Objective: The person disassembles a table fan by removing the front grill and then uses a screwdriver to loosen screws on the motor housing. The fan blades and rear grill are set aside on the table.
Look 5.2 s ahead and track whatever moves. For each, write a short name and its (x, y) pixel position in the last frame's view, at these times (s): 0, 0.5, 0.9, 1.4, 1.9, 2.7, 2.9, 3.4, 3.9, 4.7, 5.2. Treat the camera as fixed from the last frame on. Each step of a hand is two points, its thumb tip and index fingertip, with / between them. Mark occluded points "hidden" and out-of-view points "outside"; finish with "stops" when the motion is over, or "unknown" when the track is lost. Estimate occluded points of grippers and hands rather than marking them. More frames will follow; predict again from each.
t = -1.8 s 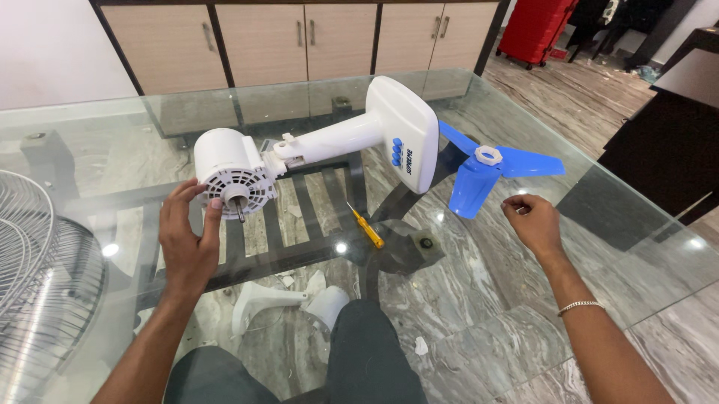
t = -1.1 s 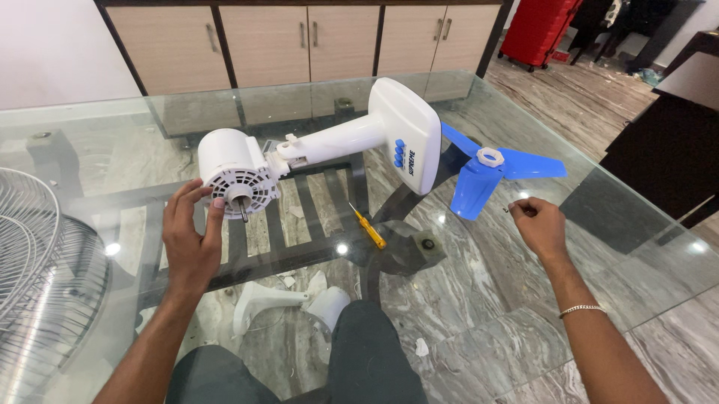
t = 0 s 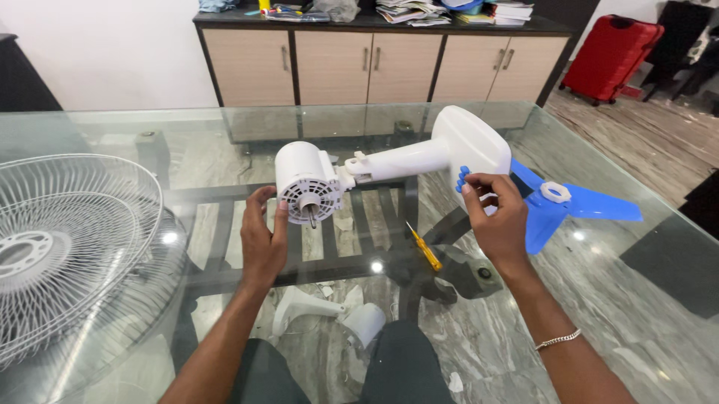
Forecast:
yellow-handled screwdriver: (426, 249) (426, 249) (426, 249) (426, 249) (419, 244) (388, 206) (386, 200) (356, 194) (364, 192) (380, 170) (364, 197)
left hand: (282, 204)/(270, 189) (279, 204)/(268, 189) (272, 215)/(283, 196) (315, 244)/(292, 178) (318, 218)/(299, 171) (319, 212)/(304, 163) (318, 209)/(302, 163) (322, 216)/(300, 162) (321, 245)/(276, 169) (321, 233)/(279, 176) (324, 230)/(277, 174)
right hand: (465, 187)/(468, 179) (381, 197)/(380, 189) (393, 212)/(394, 204) (400, 239)/(418, 221) (404, 255)/(425, 243) (383, 215)/(388, 207) (363, 202)/(374, 188) (336, 186)/(339, 166) (335, 188)/(341, 173) (355, 172)/(354, 176) (349, 207)/(365, 191)

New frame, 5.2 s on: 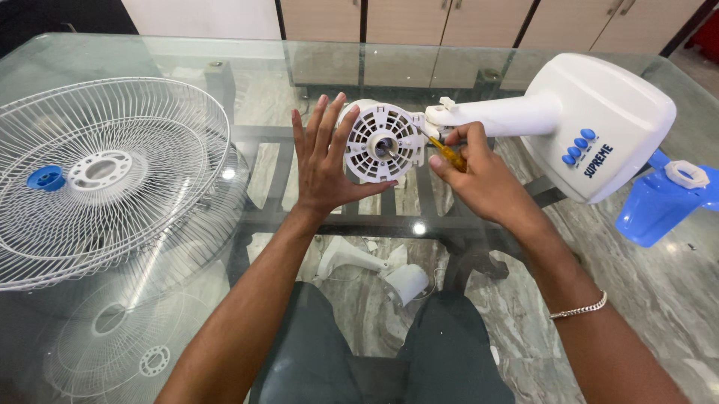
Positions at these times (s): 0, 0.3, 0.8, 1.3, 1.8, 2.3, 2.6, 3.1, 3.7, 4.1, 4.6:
yellow-handled screwdriver: (445, 150) (436, 153) (442, 154) (435, 147) (434, 151) (430, 152) (429, 148) (428, 148) (423, 154) stops
right hand: (433, 159)/(453, 143) (435, 156)/(441, 146) (434, 153)/(440, 141) (427, 152)/(433, 139) (425, 154)/(433, 140) (420, 154)/(427, 144) (421, 152)/(426, 141) (417, 157)/(424, 143) (414, 168)/(422, 151) (419, 169)/(426, 153) (426, 174)/(426, 156)

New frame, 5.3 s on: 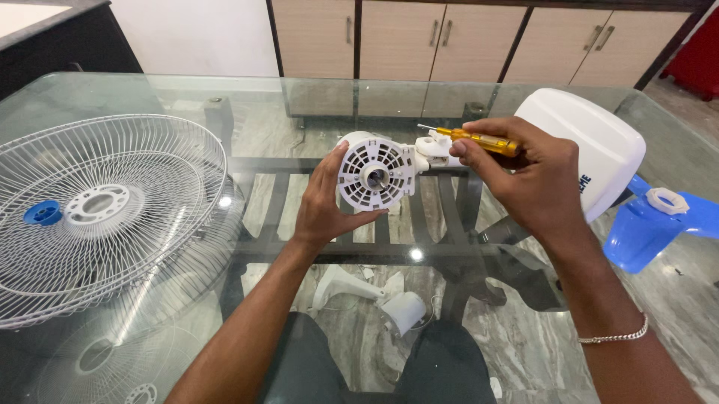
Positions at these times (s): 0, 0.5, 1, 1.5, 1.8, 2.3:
yellow-handled screwdriver: (472, 138) (431, 183) (427, 185) (418, 191) (408, 188) (411, 186)
right hand: (460, 148)/(465, 130) (424, 184)/(431, 176) (424, 194)/(424, 178) (412, 195)/(415, 182) (414, 205)/(415, 192) (421, 202)/(416, 185)

